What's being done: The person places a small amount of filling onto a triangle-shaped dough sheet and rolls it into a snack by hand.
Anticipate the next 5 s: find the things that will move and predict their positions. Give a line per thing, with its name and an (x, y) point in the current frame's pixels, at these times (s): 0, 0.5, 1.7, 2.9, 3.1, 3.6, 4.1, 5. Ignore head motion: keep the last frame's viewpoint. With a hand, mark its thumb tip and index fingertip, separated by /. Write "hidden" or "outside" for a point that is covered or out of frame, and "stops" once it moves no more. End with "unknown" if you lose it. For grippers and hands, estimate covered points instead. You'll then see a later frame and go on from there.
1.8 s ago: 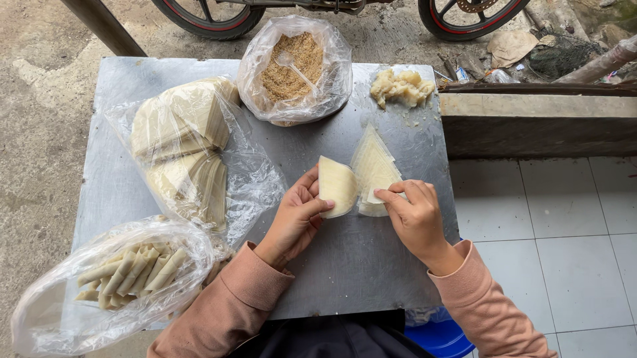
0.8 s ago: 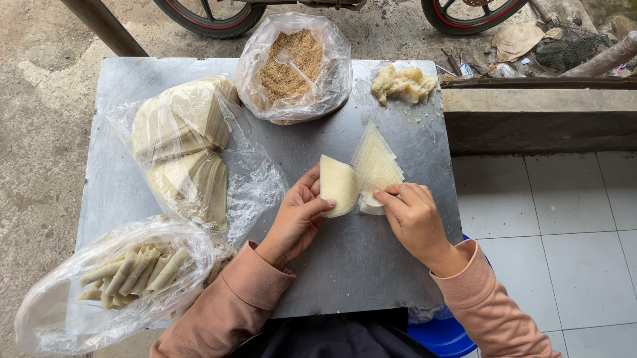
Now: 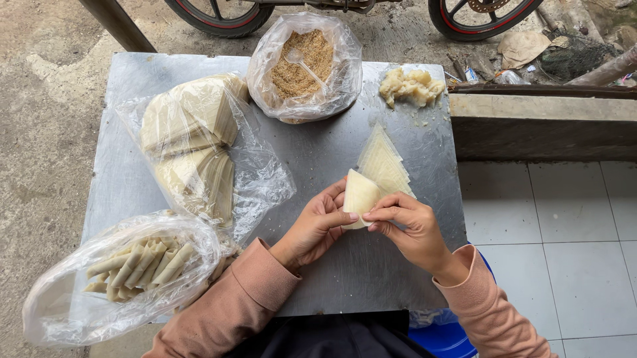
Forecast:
small stack of triangular dough sheets: (359, 197) (353, 195) (348, 187) (364, 201) (364, 201) (364, 204) (346, 189) (347, 190)
triangular dough sheet: hidden (425, 177) (392, 192) (393, 193) (393, 193) (393, 193) hidden hidden
triangular dough sheet: hidden hidden hidden hidden hidden (373, 202) (387, 202) (389, 207)
left hand: (355, 215)/(362, 179) (352, 207)/(352, 170) (346, 200)/(341, 164) (354, 227)/(364, 180) (358, 224)/(367, 181) (365, 221)/(363, 183) (344, 199)/(336, 167) (346, 199)/(338, 168)
right hand: (371, 225)/(366, 217) (446, 171)/(439, 165) (384, 220)/(380, 213) (371, 232)/(368, 224) (373, 234)/(370, 226) (371, 240)/(376, 222) (406, 209)/(401, 199) (396, 179)/(394, 170)

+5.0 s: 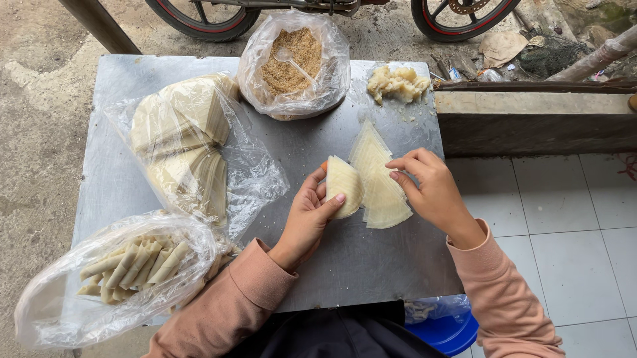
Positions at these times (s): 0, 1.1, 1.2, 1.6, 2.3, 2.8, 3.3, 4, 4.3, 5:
small stack of triangular dough sheets: (343, 186) (352, 190) (354, 187) (356, 185) (355, 190) (342, 183) (344, 182) (347, 184) (366, 197) (371, 201)
triangular dough sheet: hidden hidden hidden hidden (364, 194) (421, 167) (388, 204) (393, 209) (392, 213) hidden
left hand: (342, 195)/(334, 164) (339, 207)/(347, 168) (344, 216)/(350, 166) (353, 213)/(350, 168) (358, 211)/(350, 169) (343, 194)/(332, 163) (345, 194)/(333, 162) (346, 195)/(336, 164) (349, 215)/(357, 173) (371, 228)/(365, 178)
right hand: (391, 174)/(389, 165) (362, 227)/(362, 207) (362, 219)/(360, 208) (361, 218)/(360, 210) (359, 226)/(366, 212) (418, 188)/(416, 178) (395, 223)/(387, 211) (382, 235)/(385, 220) (375, 244)/(391, 219) (368, 238)/(374, 224)

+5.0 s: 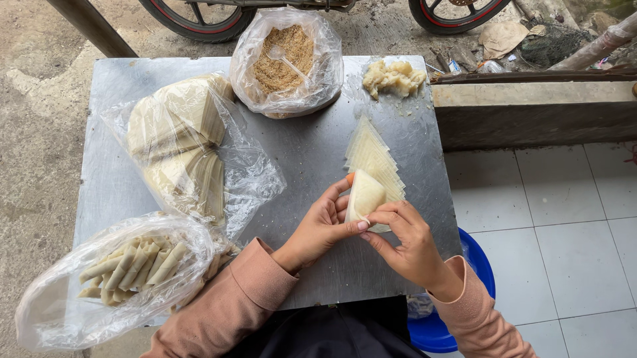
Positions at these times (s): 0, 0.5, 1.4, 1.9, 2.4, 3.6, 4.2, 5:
small stack of triangular dough sheets: (364, 197) (368, 200) (338, 182) (341, 184) (344, 186) (362, 207) (343, 189) (366, 201)
triangular dough sheet: hidden (376, 200) (386, 207) (387, 210) (387, 214) hidden hidden hidden
triangular dough sheet: hidden hidden hidden hidden hidden (400, 209) (388, 214) (389, 218)
left hand: (364, 224)/(358, 175) (366, 227)/(363, 180) (338, 191)/(327, 159) unknown
right hand: (363, 235)/(368, 220) (371, 238)/(375, 229) (393, 223)/(385, 219) (392, 228)/(384, 224) (380, 241)/(379, 226) (423, 204)/(419, 199) (395, 231)/(387, 224) (373, 241)/(385, 220)

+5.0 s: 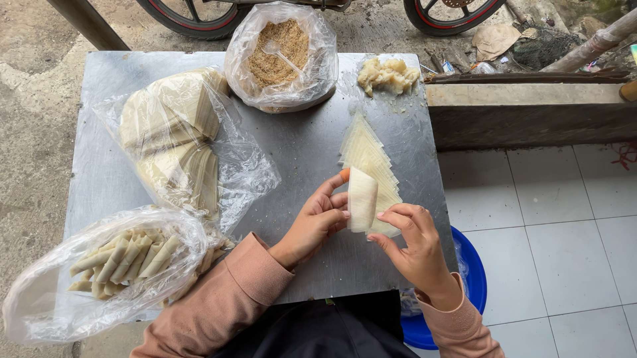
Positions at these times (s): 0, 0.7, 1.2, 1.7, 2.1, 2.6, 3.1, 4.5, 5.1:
small stack of triangular dough sheets: (362, 199) (362, 204) (364, 200) (365, 201) (361, 198) (357, 199) (334, 187) (336, 189) (339, 191)
triangular dough sheet: hidden hidden (368, 205) (368, 216) (380, 219) (365, 219) (376, 218) (382, 216) (390, 222)
left hand: (347, 212)/(351, 172) (362, 220)/(356, 177) (366, 225)/(360, 176) (359, 213)/(360, 181) (354, 211)/(355, 174) (351, 209)/(352, 171) (319, 186)/(327, 156) (322, 187)/(328, 159) (325, 189)/(332, 160)
right hand: (369, 238)/(381, 217) (360, 245)/(367, 230) (370, 235)/(375, 228) (362, 244)/(369, 238) (405, 209)/(403, 203) (378, 219)/(379, 211) (395, 228)/(409, 222) (396, 224)/(386, 215) (389, 234)/(381, 222)

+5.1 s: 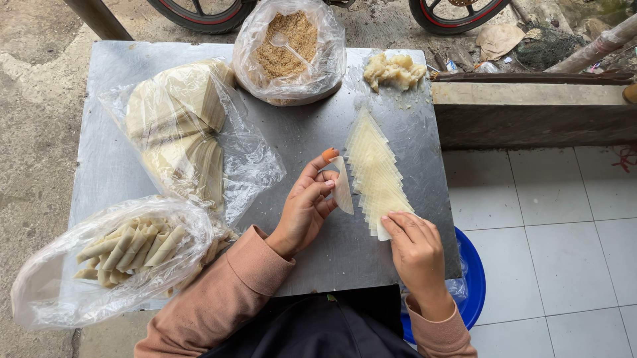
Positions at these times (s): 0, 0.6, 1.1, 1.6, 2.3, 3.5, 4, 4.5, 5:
small stack of triangular dough sheets: (342, 185) (382, 228) (391, 221) (390, 219) (392, 225) (397, 227) stops
left hand: (329, 183)/(336, 155) (371, 224)/(386, 197) (384, 233)/(379, 202) (387, 234)/(377, 197) (388, 242)/(380, 202) (517, 331)/(472, 308) (404, 169)/(382, 119) (411, 219)/(368, 158) (409, 220)/(364, 162)
right hand: (391, 229)/(384, 217) (394, 234)/(376, 222) (402, 216)/(402, 208) (405, 213)/(406, 202) (404, 215)/(402, 207) (520, 345)/(520, 347) (516, 137)/(524, 119) (418, 93)/(397, 72) (418, 102)/(398, 91)

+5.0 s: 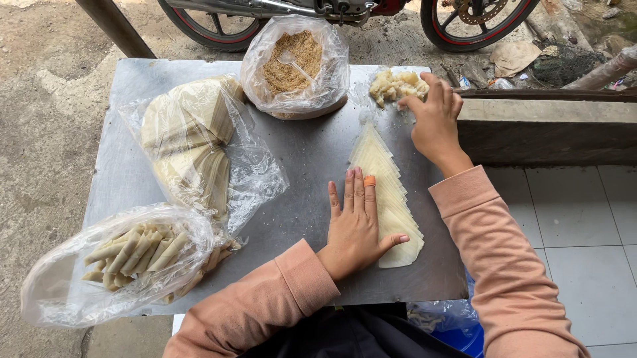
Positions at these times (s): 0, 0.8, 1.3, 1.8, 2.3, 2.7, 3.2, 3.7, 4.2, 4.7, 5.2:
small dab of pale paste: (402, 105) (387, 215) (386, 216) (379, 196) (368, 158) (368, 158) (383, 158) (364, 157) (374, 125) (380, 153) (365, 127)
left hand: (409, 237)/(364, 177) (402, 235)/(356, 174) stops
right hand: (421, 118)/(401, 107) (425, 219)/(388, 212) (413, 221)/(385, 218) (405, 204)/(378, 197) (399, 155)/(370, 152) (415, 176)/(369, 161) (418, 169)/(381, 160) (399, 157)/(364, 157) (420, 142)/(373, 130) (422, 154)/(382, 154) (401, 131)/(367, 128)

